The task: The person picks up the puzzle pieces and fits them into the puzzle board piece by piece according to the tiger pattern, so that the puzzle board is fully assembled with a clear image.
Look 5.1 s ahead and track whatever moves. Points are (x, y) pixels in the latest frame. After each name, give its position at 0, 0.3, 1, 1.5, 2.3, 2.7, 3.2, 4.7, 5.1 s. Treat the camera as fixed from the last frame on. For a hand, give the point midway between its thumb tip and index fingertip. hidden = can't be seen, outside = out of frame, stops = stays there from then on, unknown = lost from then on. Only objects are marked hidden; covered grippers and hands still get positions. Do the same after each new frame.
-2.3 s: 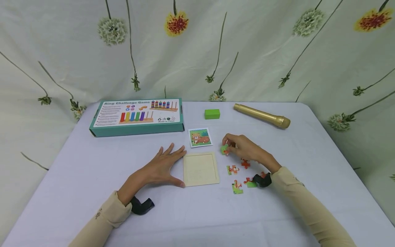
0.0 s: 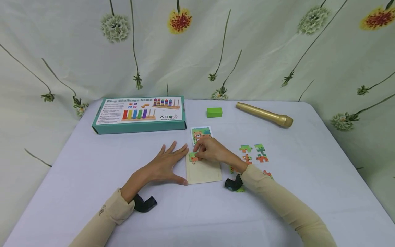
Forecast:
right hand: (187, 155) (187, 155) (187, 159) (188, 158) (188, 154) (201, 145) (230, 140) (236, 145) (234, 144)

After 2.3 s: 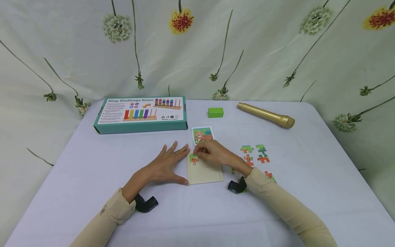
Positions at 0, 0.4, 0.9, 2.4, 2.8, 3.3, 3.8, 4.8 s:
green and orange edge puzzle piece: (247, 149) (247, 149) (247, 149) (242, 147) (240, 146) (235, 146) (215, 153) (202, 156)
right hand: (189, 155) (202, 145) (231, 140) (237, 145) (235, 144) (229, 145) (210, 150) (197, 153)

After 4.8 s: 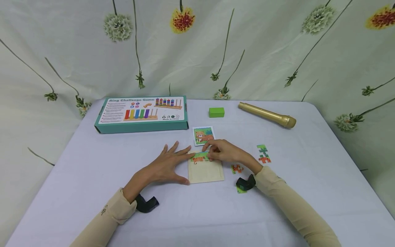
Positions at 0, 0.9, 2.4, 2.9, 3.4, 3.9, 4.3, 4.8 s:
green corner puzzle piece with teal foliage: (262, 148) (262, 148) (262, 148) (262, 148) (263, 148) (264, 145) (263, 144) (244, 146)
right hand: (198, 153) (197, 153) (222, 142) (251, 141) (254, 147) (255, 145) (257, 141) (238, 143)

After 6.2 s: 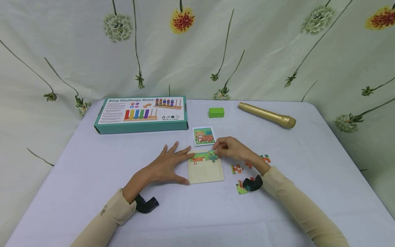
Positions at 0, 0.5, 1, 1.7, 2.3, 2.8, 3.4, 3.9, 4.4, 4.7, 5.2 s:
right hand: (208, 151) (207, 152) (205, 152) (205, 153) (205, 153) (216, 153) (227, 161) (230, 168) stops

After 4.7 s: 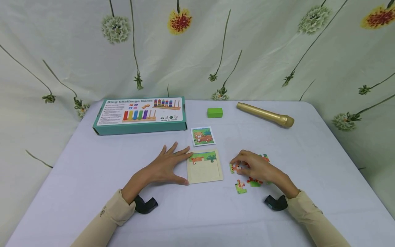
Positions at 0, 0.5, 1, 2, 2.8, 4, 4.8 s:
edge puzzle piece with tiger face: (235, 168) (235, 168) (235, 168) (224, 161) (199, 163) (195, 165) (195, 165)
right hand: (226, 168) (225, 169) (225, 168) (213, 161) (191, 163) stops

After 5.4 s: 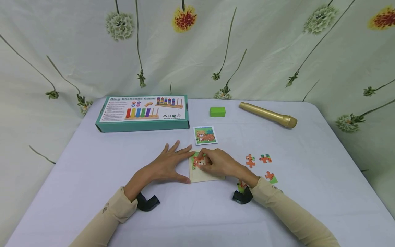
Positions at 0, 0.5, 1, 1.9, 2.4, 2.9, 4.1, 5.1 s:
orange tiger body puzzle piece: (251, 161) (251, 161) (251, 161) (251, 161) (251, 159) (249, 160) (239, 157) (213, 160)
right hand: (192, 164) (191, 165) (192, 166) (236, 155) (242, 160) (240, 159) (230, 152) (207, 156)

